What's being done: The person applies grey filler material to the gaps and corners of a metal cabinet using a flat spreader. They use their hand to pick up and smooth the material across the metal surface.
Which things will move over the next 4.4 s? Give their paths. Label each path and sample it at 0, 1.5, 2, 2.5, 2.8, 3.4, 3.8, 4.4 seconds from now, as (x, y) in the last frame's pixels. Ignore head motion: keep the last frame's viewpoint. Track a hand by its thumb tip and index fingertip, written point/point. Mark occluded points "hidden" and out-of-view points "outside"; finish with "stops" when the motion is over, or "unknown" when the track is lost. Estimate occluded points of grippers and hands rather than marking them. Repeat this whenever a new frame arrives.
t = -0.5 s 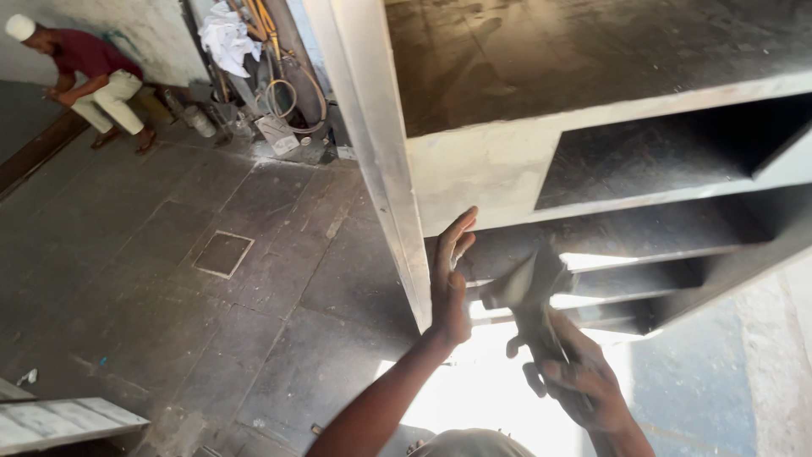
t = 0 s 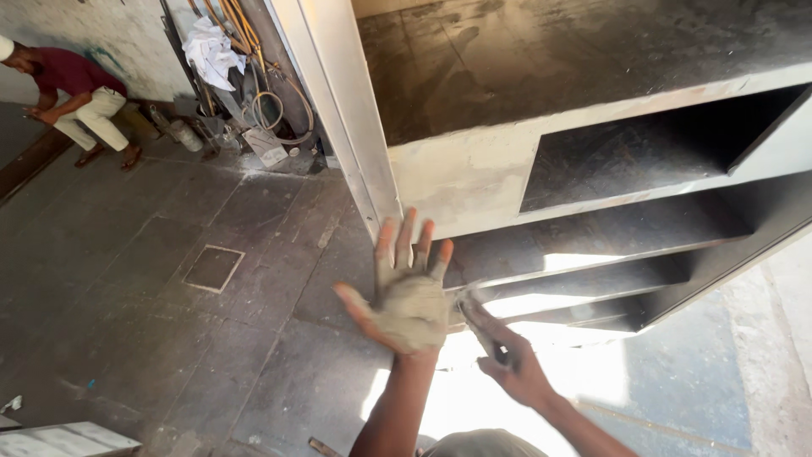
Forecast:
flat filler spreader: (471, 315) (633, 137) (537, 228) (386, 401) (382, 318) (373, 372) (376, 409) (464, 174)
lump of grey filler putty: (414, 308) (349, 363) (334, 390) (374, 353) (331, 358) (278, 376) (331, 366) (324, 363)
left hand: (336, 288)/(392, 217) (292, 333)/(338, 288) (300, 345)/(326, 309) (357, 299)/(386, 297) (293, 361)/(304, 271) (197, 373)/(258, 295) (267, 330)/(321, 287) (270, 328)/(319, 295)
right hand: (486, 359)/(473, 301) (654, 183)/(627, 159) (536, 301)/(515, 264) (441, 437)/(398, 410) (415, 401)/(389, 332) (413, 418)/(391, 366) (417, 428)/(392, 385) (457, 242)/(436, 183)

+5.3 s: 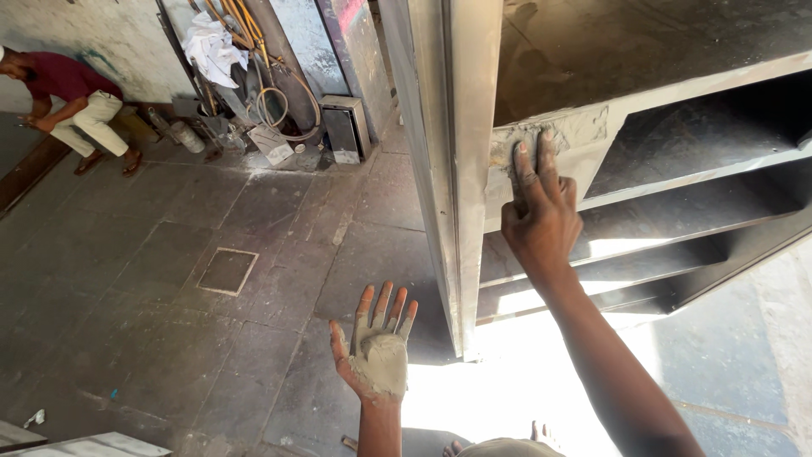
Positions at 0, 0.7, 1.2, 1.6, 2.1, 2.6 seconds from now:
flat filler spreader: (548, 142) (554, 137) (737, 138) (697, 120) (699, 208) (476, 403)
lump of grey filler putty: (383, 357) (387, 360) (384, 376) (390, 396) (419, 396) (454, 338)
left hand: (330, 324)/(370, 289) (334, 325)/(374, 290) (333, 336)/(372, 302) (335, 361)/(372, 321) (385, 349)/(399, 310) (439, 298)/(436, 284)
right hand: (527, 209)/(520, 146) (530, 213)/(519, 149) (687, 218)/(694, 193) (717, 160)/(693, 148) (698, 288)/(666, 256) (538, 433)/(492, 413)

